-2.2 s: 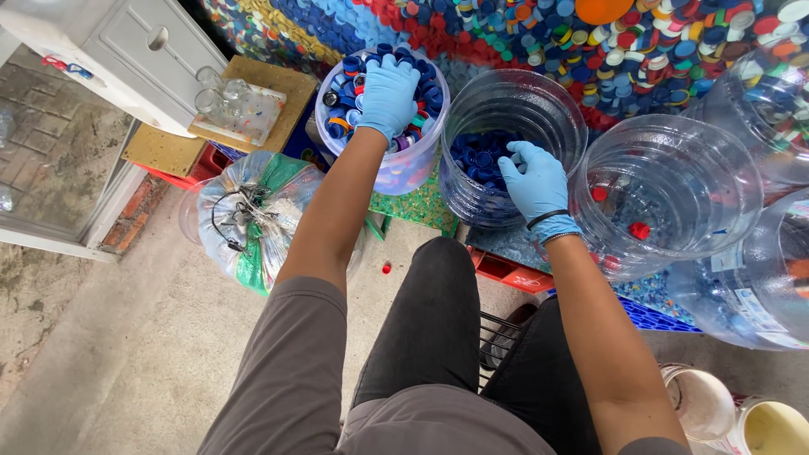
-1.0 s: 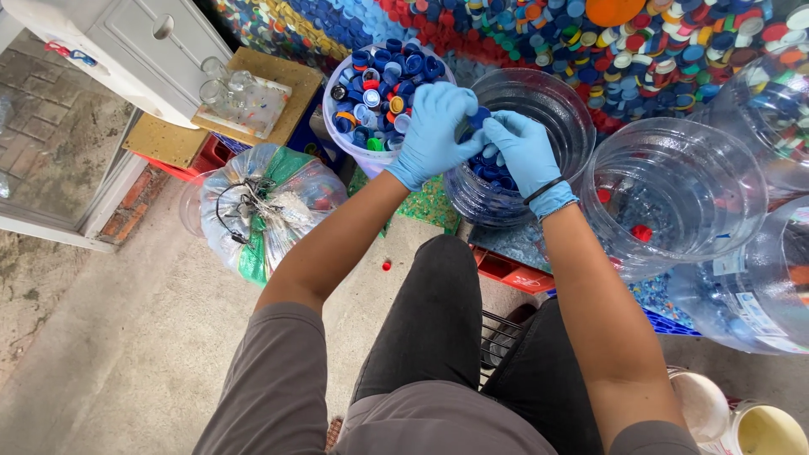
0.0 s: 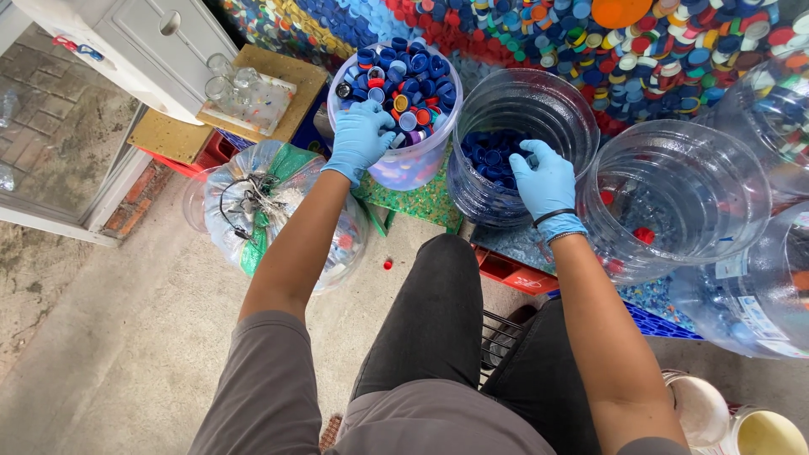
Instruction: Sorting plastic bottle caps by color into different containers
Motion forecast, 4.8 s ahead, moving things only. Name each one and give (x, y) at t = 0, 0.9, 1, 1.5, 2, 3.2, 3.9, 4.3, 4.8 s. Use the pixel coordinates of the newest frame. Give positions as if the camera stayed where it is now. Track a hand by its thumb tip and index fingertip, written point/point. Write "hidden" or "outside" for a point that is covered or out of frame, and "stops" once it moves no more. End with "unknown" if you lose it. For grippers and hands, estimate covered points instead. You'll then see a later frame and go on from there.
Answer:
dark blue bottle cap: hidden hidden hidden hidden hidden hidden (407, 132) (462, 137) hidden
left hand: (392, 136)/(391, 127) (381, 126)/(378, 121) (370, 119)/(369, 114) (474, 138)/(472, 130) (387, 126)/(379, 112) (432, 126)/(424, 127) (403, 128)/(404, 122) (460, 140)/(459, 131) (392, 131)/(392, 116)
right hand: (515, 156)/(522, 144) (512, 154)/(519, 142) (510, 153)/(517, 142) (472, 132)/(471, 114) (515, 152)/(520, 132) (443, 126)/(453, 118) (472, 160)/(482, 141) (454, 141)/(461, 122) (541, 117)/(557, 91)

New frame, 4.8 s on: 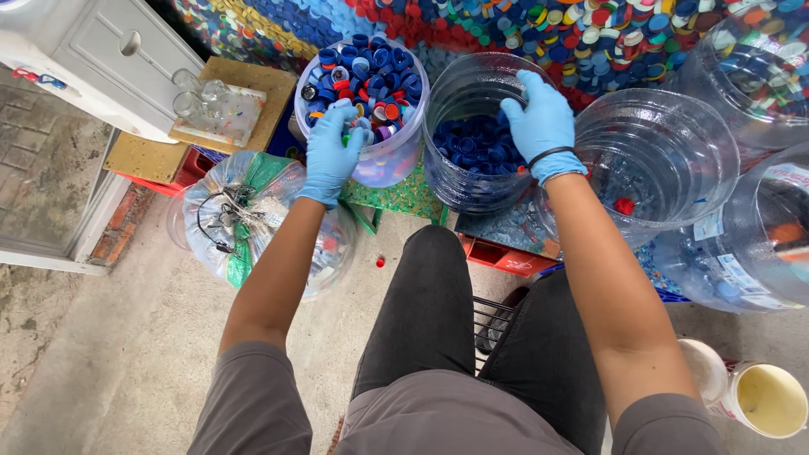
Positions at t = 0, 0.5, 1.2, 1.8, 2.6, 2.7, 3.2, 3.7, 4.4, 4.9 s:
red bottle cap: (521, 168) (521, 168) (516, 170) (513, 172) (387, 117) hidden hidden hidden hidden hidden
left hand: (359, 130)/(357, 114) (361, 138)/(359, 129) (358, 146)/(358, 133) (357, 144)/(356, 132) (346, 129)/(343, 104) (350, 122)/(350, 98) (376, 97)/(377, 88) (392, 93)/(396, 73) (341, 106)/(339, 95) (361, 100)/(368, 76)
right hand: (505, 100)/(519, 73) (500, 152)/(504, 146) (476, 147)/(478, 140) (481, 151)/(482, 146) (394, 120)/(387, 107) (400, 134)/(392, 124) (386, 172)/(383, 163) (406, 115)/(409, 83) (520, 137)/(517, 115) (494, 180)/(491, 161)

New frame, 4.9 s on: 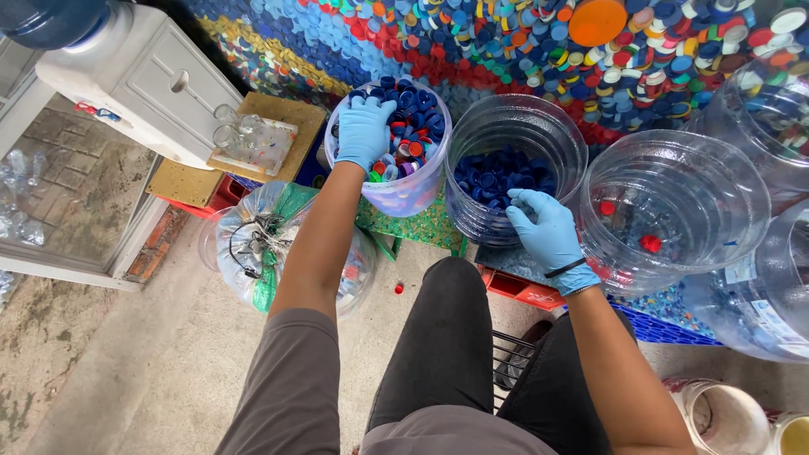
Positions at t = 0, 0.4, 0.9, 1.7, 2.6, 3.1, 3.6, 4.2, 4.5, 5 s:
dark blue bottle cap: hidden hidden hidden hidden hidden (427, 131) (507, 149) hidden hidden hidden
dark blue bottle cap: hidden hidden hidden hidden hidden hidden (445, 142) (483, 170) (496, 167) hidden
left hand: (385, 130)/(393, 108) (380, 131)/(388, 119) (381, 125)/(383, 114) (501, 179)/(512, 145) (402, 124)/(395, 128) (421, 125)/(420, 122) (447, 140)/(447, 134) (481, 164)/(482, 161) (405, 158)/(409, 152) (374, 145)/(374, 135)
right hand: (512, 208)/(510, 190) (512, 209)/(511, 191) (514, 210)/(514, 193) (503, 166)/(517, 143) (505, 182)/(510, 169) (433, 159)/(440, 115) (496, 158)/(496, 132) (471, 180)/(479, 151) (489, 176)/(492, 147) (544, 165)/(553, 135)

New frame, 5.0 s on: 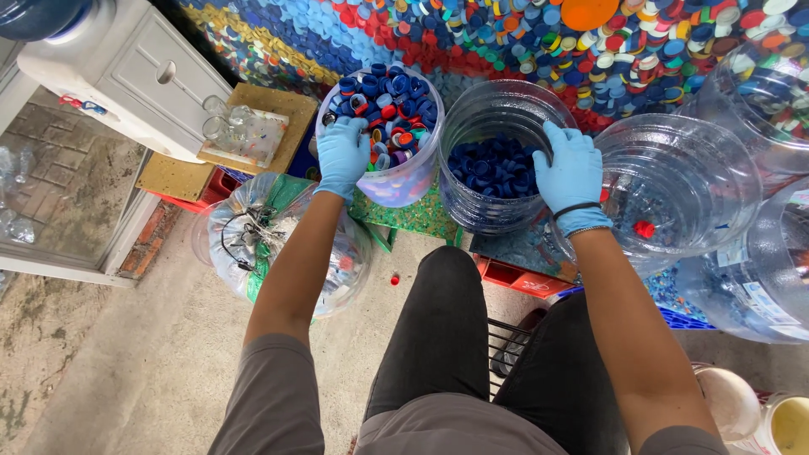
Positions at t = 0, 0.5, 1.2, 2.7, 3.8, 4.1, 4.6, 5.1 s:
dark blue bottle cap: hidden hidden hidden hidden hidden hidden (457, 95) (521, 144)
left hand: (366, 135)/(365, 125) (421, 117)/(434, 99) (425, 104)/(422, 82) (427, 120)/(430, 107) (397, 106)/(395, 89) (405, 95)/(397, 83) (457, 107)/(454, 104) (450, 131)/(453, 121)
right hand: (536, 153)/(545, 122) (520, 171)/(525, 148) (509, 156)/(512, 134) (522, 155)/(527, 137) (523, 157)/(523, 146) (512, 160)/(512, 150) (488, 144)/(496, 115) (506, 151)/(513, 124)

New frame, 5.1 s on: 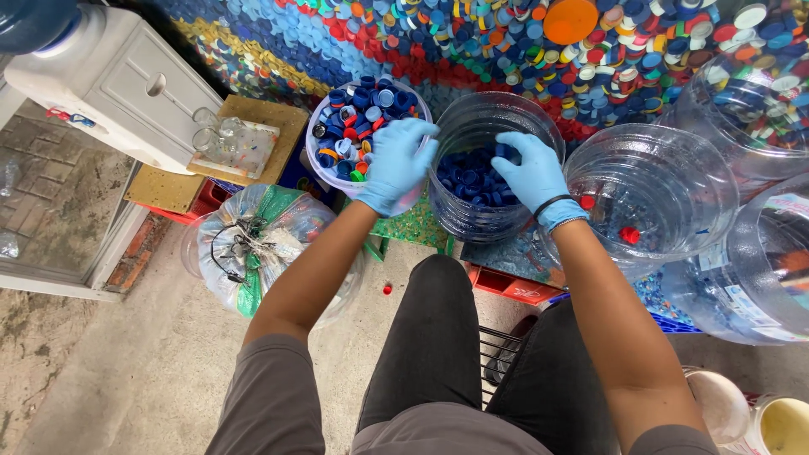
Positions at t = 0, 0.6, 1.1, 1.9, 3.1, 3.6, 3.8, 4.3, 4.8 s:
red bottle cap: hidden hidden hidden hidden (471, 147) (486, 177) (486, 177) (458, 154) (428, 130)
left hand: (436, 142)/(438, 132) (385, 128)/(382, 119) (392, 112)/(393, 108) (393, 140)/(387, 134) (458, 137)/(460, 129) (365, 113)/(370, 115) (370, 120)/(374, 117) (373, 129)/(379, 121) (365, 121)/(369, 114)
right hand: (491, 161)/(497, 135) (499, 173)/(502, 158) (473, 161)/(481, 139) (499, 177)/(503, 155) (468, 157)/(473, 130) (522, 174)/(527, 146) (505, 168)/(503, 153) (480, 192)/(477, 180) (423, 138)/(434, 128)

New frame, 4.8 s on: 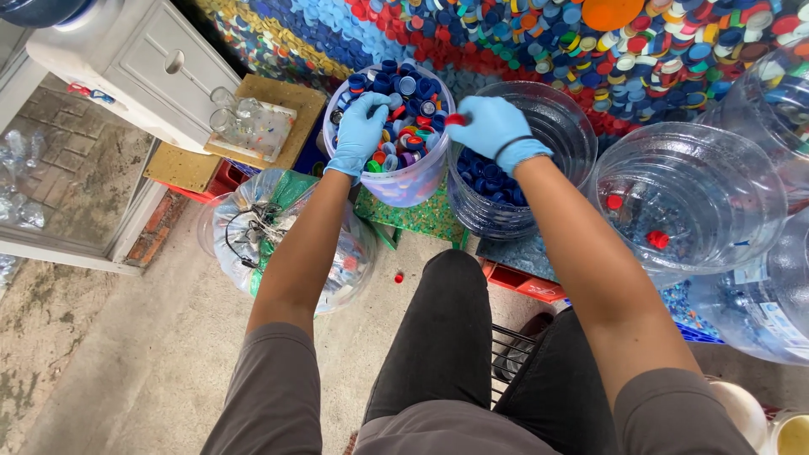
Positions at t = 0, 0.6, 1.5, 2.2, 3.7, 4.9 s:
left hand: (386, 107)/(390, 99) (416, 108)/(431, 64) (505, 160)/(506, 125) (404, 118)/(410, 113) (422, 108)/(430, 99) (369, 100)/(381, 90)
right hand: (446, 127)/(459, 117) (489, 149)/(491, 136) (500, 133)/(502, 118) (526, 170)/(528, 155) (521, 169)/(520, 150) (546, 165)/(539, 148)

